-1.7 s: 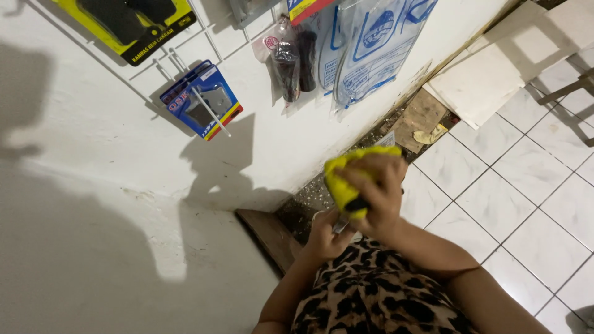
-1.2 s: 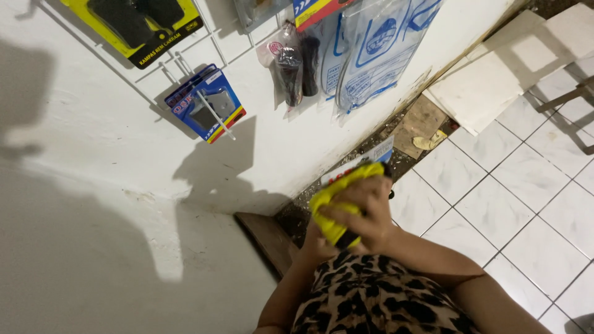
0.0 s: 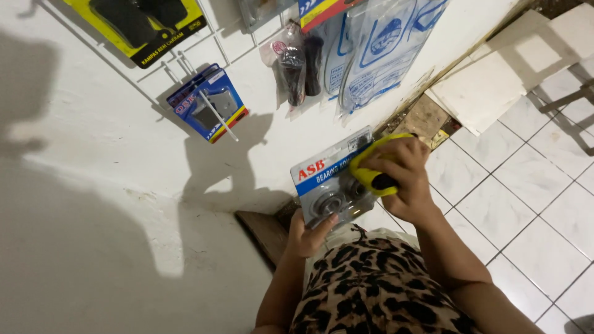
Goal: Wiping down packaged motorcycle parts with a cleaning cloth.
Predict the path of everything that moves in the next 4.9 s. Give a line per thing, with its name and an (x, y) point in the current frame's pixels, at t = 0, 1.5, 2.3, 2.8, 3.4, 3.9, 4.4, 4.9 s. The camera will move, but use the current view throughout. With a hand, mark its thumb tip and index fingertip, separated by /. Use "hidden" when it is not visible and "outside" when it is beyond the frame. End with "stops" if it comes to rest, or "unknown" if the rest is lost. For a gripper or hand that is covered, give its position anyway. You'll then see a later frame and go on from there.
yellow and black cleaning cloth: (379, 165) (344, 198) (334, 198) (333, 208) (361, 164) (367, 151) (365, 155) (369, 158)
ASB bearing blister pack: (336, 182) (351, 184) (344, 178) (344, 182) (326, 179) (322, 173) (327, 179) (325, 178)
left hand: (335, 220)/(336, 208) (338, 220)/(337, 225) (331, 216)/(326, 228) (334, 216)/(327, 232) (339, 210)/(331, 200) (335, 205)/(323, 202) (331, 214)/(327, 199) (333, 208)/(322, 207)
right hand: (376, 182)/(358, 167) (354, 242)/(323, 211) (342, 241)/(312, 210) (332, 255)/(309, 227) (365, 181)/(345, 154) (376, 169)/(353, 140) (375, 168)/(353, 139) (374, 167)/(354, 151)

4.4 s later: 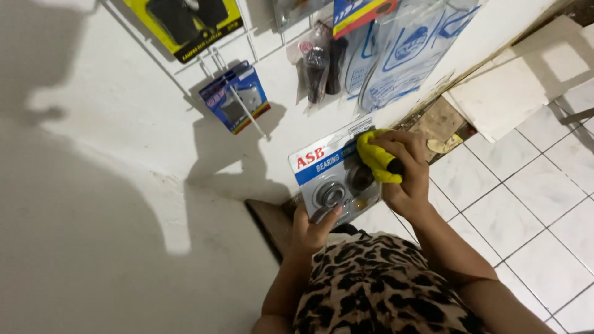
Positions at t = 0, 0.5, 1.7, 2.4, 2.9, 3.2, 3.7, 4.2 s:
yellow and black cleaning cloth: (381, 158) (384, 160) (358, 169) (373, 158) (365, 175) (378, 166) (365, 182) (372, 169)
ASB bearing blister pack: (338, 178) (337, 177) (335, 174) (331, 176) (336, 174) (340, 174) (338, 179) (316, 181)
left hand: (339, 212)/(337, 198) (342, 207)/(331, 205) (334, 211)/(335, 205) (335, 206)/(329, 219) (339, 203)/(333, 213) (344, 205)/(328, 219) (338, 206)/(320, 220) (326, 213)/(308, 212)
right hand: (389, 171)/(369, 141) (388, 170)/(369, 153) (365, 181)/(344, 162) (377, 164)/(360, 148) (374, 196)/(349, 168) (379, 170)/(366, 157) (370, 198)/(348, 177) (369, 171)/(364, 153)

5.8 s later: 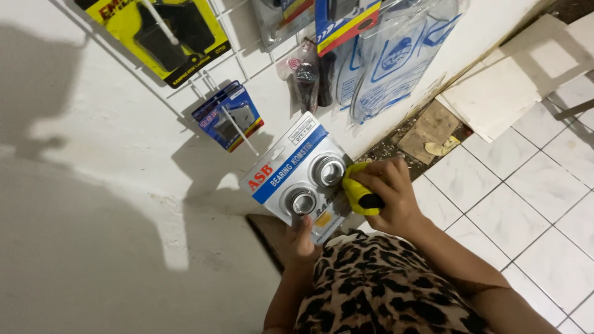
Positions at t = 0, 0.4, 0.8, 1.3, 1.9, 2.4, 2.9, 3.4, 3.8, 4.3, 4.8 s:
yellow and black cleaning cloth: (364, 189) (364, 193) (350, 197) (342, 216) (357, 189) (336, 220) (341, 211) (353, 194) (367, 183) (375, 176) (362, 191)
ASB bearing blister pack: (304, 180) (307, 179) (315, 174) (319, 172) (316, 175) (308, 175) (306, 178) (312, 177) (314, 178) (336, 188) (336, 184)
left hand: (322, 222)/(316, 215) (308, 222)/(290, 216) (295, 216)/(324, 199) (343, 220)/(321, 195) (318, 229)/(304, 208) (289, 232)/(311, 189) (307, 237)/(305, 206) (334, 231)/(303, 212) (290, 224)/(302, 196) (319, 233)/(322, 193) (339, 229)/(328, 199)
right hand: (356, 204)/(351, 178) (357, 211)/(350, 188) (346, 218)/(336, 186) (344, 243)/(325, 214) (348, 211)/(338, 188) (339, 249)/(319, 221) (333, 239)/(323, 214) (340, 215)/(334, 189) (350, 201)/(349, 178) (369, 178)/(370, 163) (350, 201)/(349, 183)

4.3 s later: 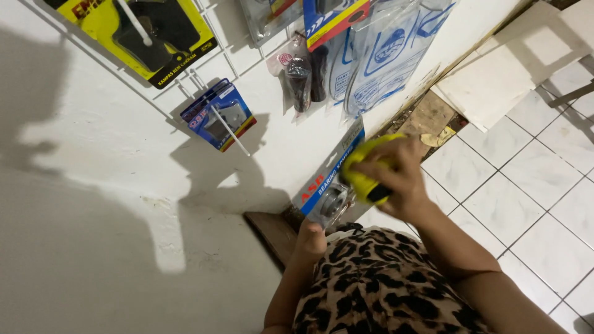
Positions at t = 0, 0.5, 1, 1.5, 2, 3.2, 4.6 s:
yellow and black cleaning cloth: (371, 170) (358, 185) (336, 210) (354, 181) (333, 196) (345, 179) (372, 147)
ASB bearing blister pack: (332, 182) (333, 177) (337, 175) (335, 177) (333, 170) (346, 185) (336, 185)
left hand: (315, 227)/(318, 187) (335, 223)/(324, 193) (324, 213)/(329, 213) (310, 230)/(337, 213) (308, 229)/(319, 202) (345, 222)/(347, 205) (340, 217)/(346, 206)
right hand: (365, 172)/(366, 156) (346, 195)/(345, 177) (341, 250)/(315, 220) (345, 202)/(335, 175) (331, 231)/(311, 197) (340, 210)/(326, 170) (362, 166)/(363, 131)

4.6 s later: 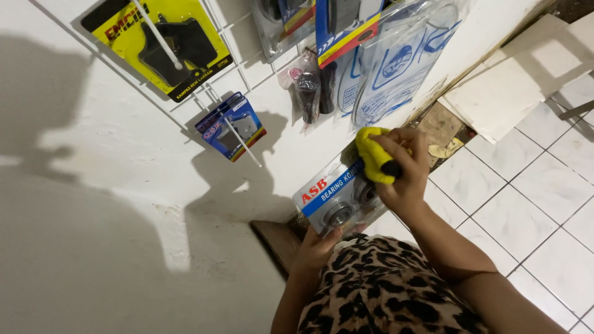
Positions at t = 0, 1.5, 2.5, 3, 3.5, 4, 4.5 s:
yellow and black cleaning cloth: (378, 156) (350, 189) (370, 204) (370, 202) (368, 200) (363, 196) (354, 207)
ASB bearing blister pack: (343, 193) (339, 184) (322, 183) (321, 180) stops
left hand: (346, 225)/(353, 214) (341, 224)/(344, 221) (326, 219)/(323, 211) (324, 224)/(322, 215) (326, 217)/(325, 218) (332, 229)/(325, 204) (286, 235)/(321, 199)
right hand: (368, 175)/(369, 141) (349, 223)/(332, 189) (368, 236)/(347, 208) (368, 221)/(352, 204) (369, 230)/(351, 203) (362, 230)/(346, 204) (351, 243)/(330, 216)

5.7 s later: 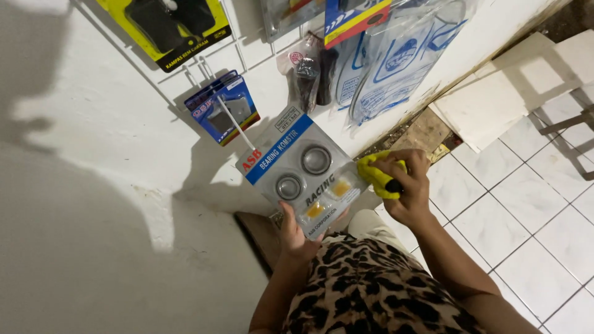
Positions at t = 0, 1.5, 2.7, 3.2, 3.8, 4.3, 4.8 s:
yellow and black cleaning cloth: (381, 174) (365, 188) (343, 216) (368, 176) (340, 199) (336, 212) (339, 206)
left hand: (322, 229)/(285, 199) (280, 208)/(304, 180) (286, 194)/(308, 186) (305, 223)/(331, 193) (327, 228)/(314, 200) (285, 232)/(313, 199) (286, 224)/(324, 204)
right hand: (384, 180)/(371, 162) (363, 227)/(345, 193) (352, 253)/(332, 226) (361, 203)/(346, 180) (342, 242)/(321, 210) (342, 253)/(323, 224) (343, 252)/(320, 217)

